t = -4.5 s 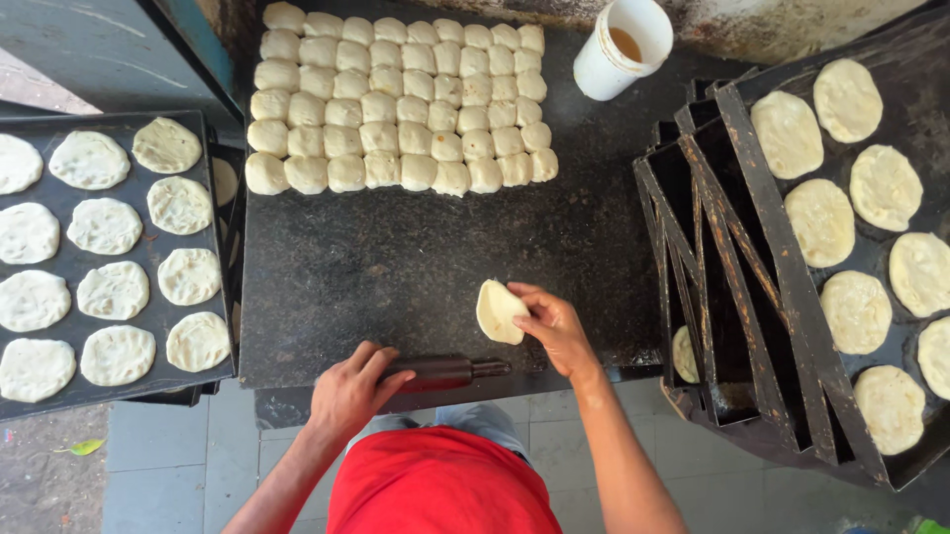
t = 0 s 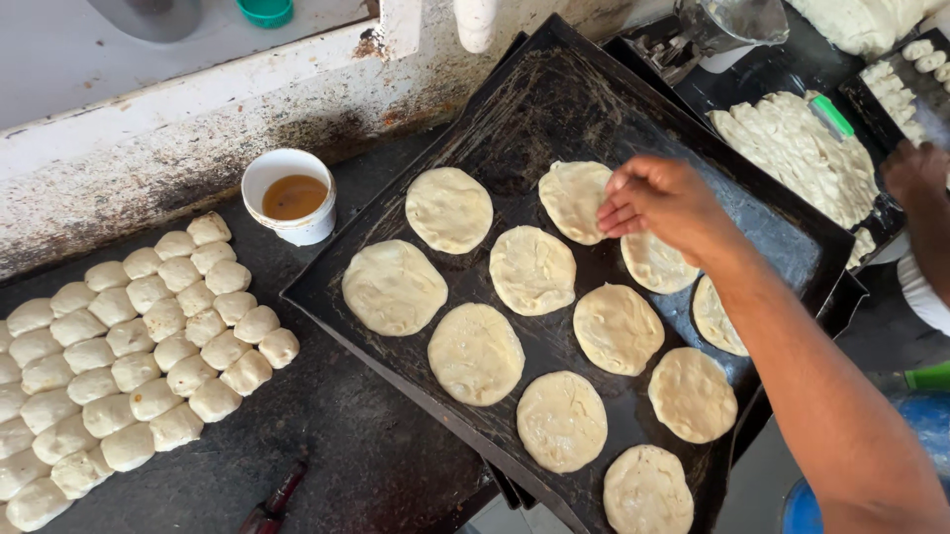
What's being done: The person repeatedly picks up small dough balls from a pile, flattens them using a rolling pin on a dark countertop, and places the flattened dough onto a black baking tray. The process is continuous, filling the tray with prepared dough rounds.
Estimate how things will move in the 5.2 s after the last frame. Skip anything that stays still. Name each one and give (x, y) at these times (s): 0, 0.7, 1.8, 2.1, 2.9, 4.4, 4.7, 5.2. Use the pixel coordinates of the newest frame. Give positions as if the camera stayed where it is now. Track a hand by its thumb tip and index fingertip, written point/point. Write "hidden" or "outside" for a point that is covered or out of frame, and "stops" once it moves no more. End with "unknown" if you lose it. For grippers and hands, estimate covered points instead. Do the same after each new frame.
dark red rolling pin: hidden outside outside outside outside (295, 523) outside outside
pale dough piece: (278, 347) (278, 347) (285, 333) (330, 487) (339, 507) (291, 520) (302, 515) (298, 513)
right hand: (626, 172)/(615, 178) (557, 492)/(529, 469) (291, 319)/(300, 311) (350, 462)/(344, 437) (360, 505)/(336, 496) (330, 467)/(351, 472) (321, 499)/(332, 478) (301, 508)/(304, 473)

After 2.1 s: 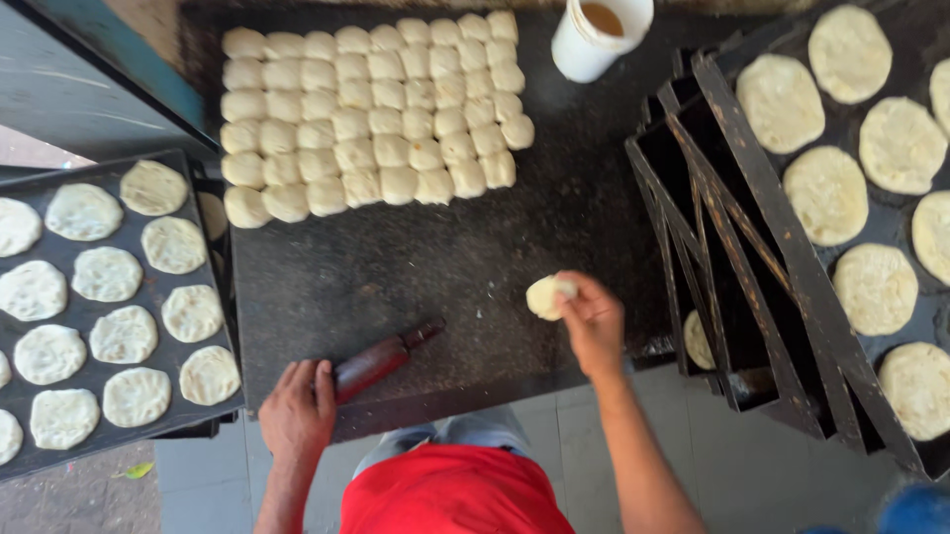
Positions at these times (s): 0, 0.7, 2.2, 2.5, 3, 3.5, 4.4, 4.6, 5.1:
dark red rolling pin: (368, 365) (360, 355) (493, 316) (484, 366) (457, 375) (454, 362) (464, 352) (459, 339) (454, 335)
pale dough piece: (549, 297) (531, 322) (496, 310) (493, 315) (496, 310) (777, 286) (933, 28) stops
left hand: (324, 362)/(320, 372) (316, 357)/(319, 368) (470, 280)/(451, 291) (470, 362)/(453, 351) (439, 367)/(424, 360) (424, 349)/(419, 349) (427, 325)/(419, 330) (423, 326)/(418, 327) (419, 331)/(412, 333)
right hand: (561, 289)/(564, 267) (539, 333)/(527, 315) (533, 289)/(540, 304) (512, 311)/(523, 300) (499, 307)/(508, 283) (821, 280)/(843, 226) outside outside (867, 79)/(850, 73)

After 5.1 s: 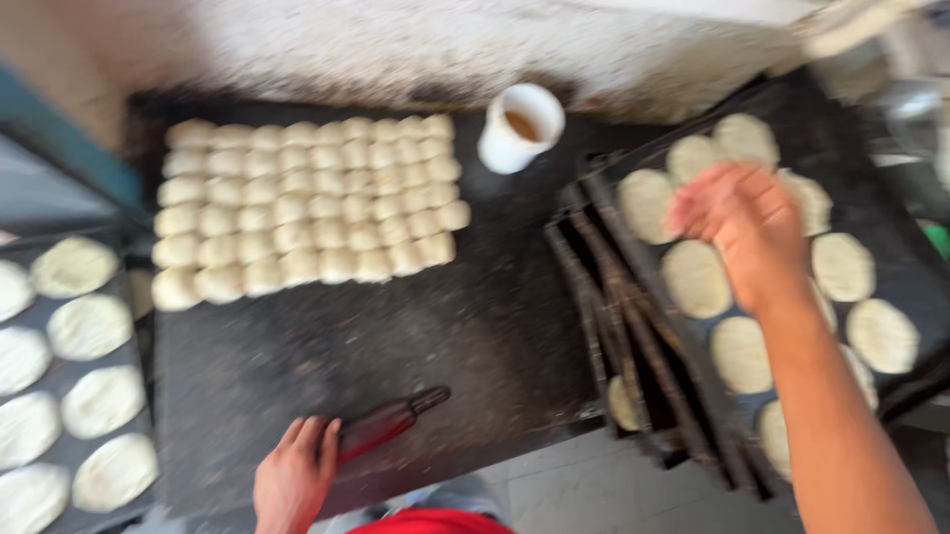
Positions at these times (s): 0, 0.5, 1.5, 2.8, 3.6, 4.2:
dark red rolling pin: (371, 429) (318, 448) (306, 447) (317, 443) (434, 402) (432, 467)
pale dough piece: (435, 249) (430, 272) (470, 418) (435, 421) (446, 400) (435, 408)
left hand: (333, 427)/(326, 428) (272, 447)/(270, 452) (255, 444)/(256, 454) (265, 442)/(263, 454) (408, 370)/(393, 381) (415, 466)/(399, 449)
right hand: (706, 208)/(694, 202) (425, 277)/(435, 269) (477, 428)/(466, 408) (415, 476)/(433, 408) (474, 379)/(479, 387) (446, 398)/(455, 390)

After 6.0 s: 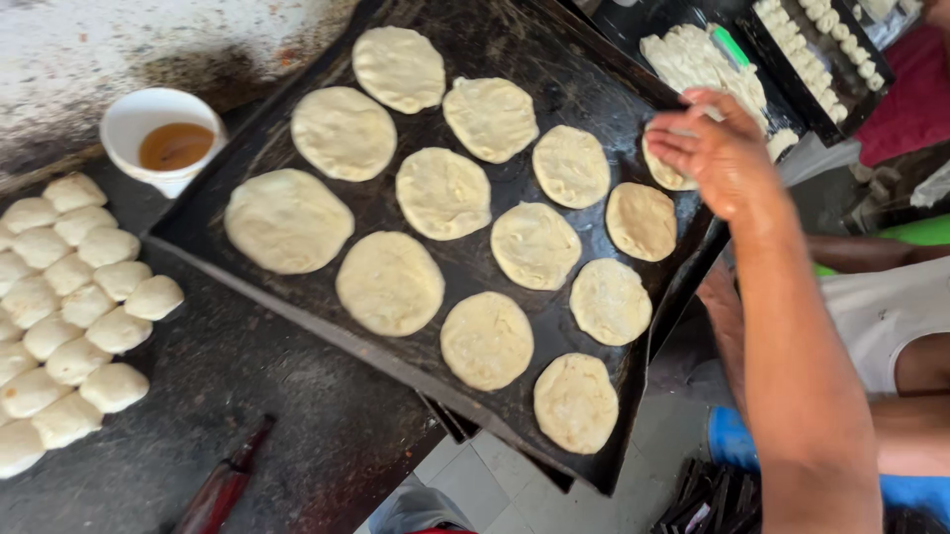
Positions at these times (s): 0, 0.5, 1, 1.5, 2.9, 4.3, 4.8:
dark red rolling pin: hidden outside outside outside (241, 487) outside outside
pale dough piece: (671, 156) hidden hidden hidden hidden (651, 151) (651, 151)
pale dough piece: (113, 387) (113, 387) (144, 409) (270, 493) (251, 480) (433, 410) (617, 86)
right hand: (698, 103)/(694, 86) (296, 401)/(291, 389) (160, 404)/(161, 371) (270, 501)/(257, 486) (282, 431)/(298, 426) (459, 409)/(459, 319) (631, 89)/(632, 51)

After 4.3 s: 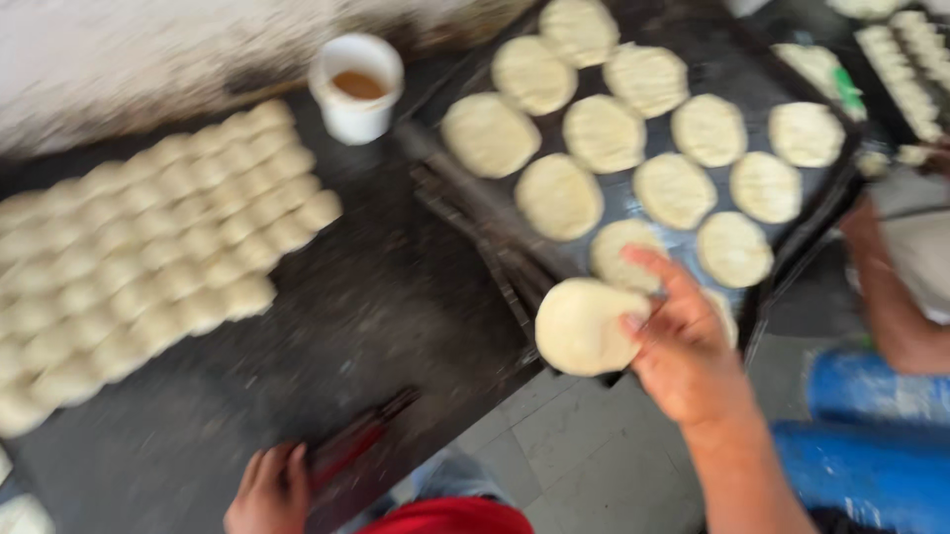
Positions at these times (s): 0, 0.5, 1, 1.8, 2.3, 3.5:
dark red rolling pin: (344, 448) (345, 436) (346, 425) (279, 458) (274, 456) (375, 407)
pale dough piece: (589, 326) (822, 67) (784, 40) stops
pale dough piece: (246, 294) (246, 294) (246, 294) (284, 297) (408, 389) (398, 389)
right hand: (629, 320)/(631, 251) (808, 92)/(819, 56) (911, 45)/(886, 18) (304, 297)/(311, 274) (409, 391)/(404, 380) (444, 379)/(444, 359)

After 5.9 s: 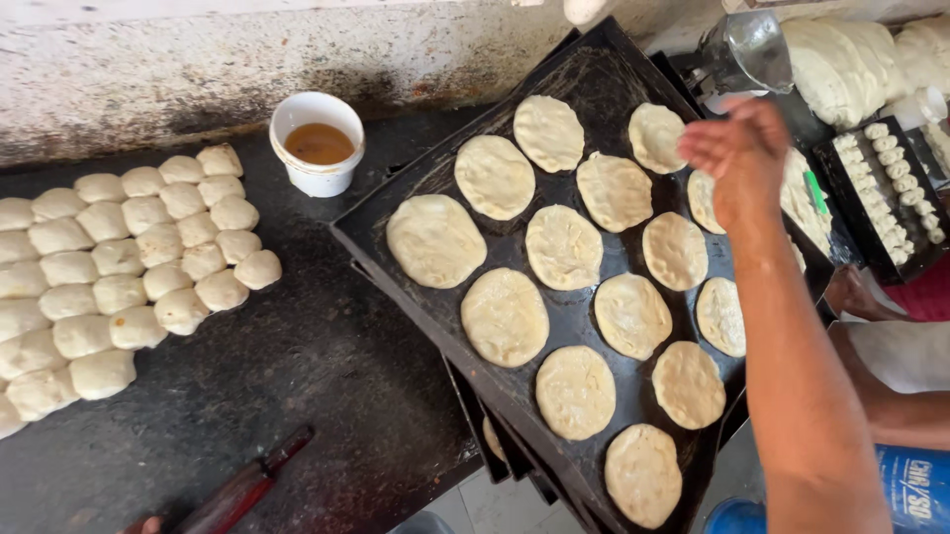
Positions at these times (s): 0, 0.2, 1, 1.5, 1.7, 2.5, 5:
dark red rolling pin: hidden hidden outside outside outside outside (242, 512)
pale dough piece: (102, 374) (102, 374) (77, 396) (311, 488) (338, 487) (267, 510) (605, 76)
right hand: (732, 116)/(724, 105) (662, 143)/(660, 128) (123, 370)/(143, 354) (348, 456)/(347, 438) (332, 486)/(328, 468) outside/(274, 483) (630, 69)/(626, 25)

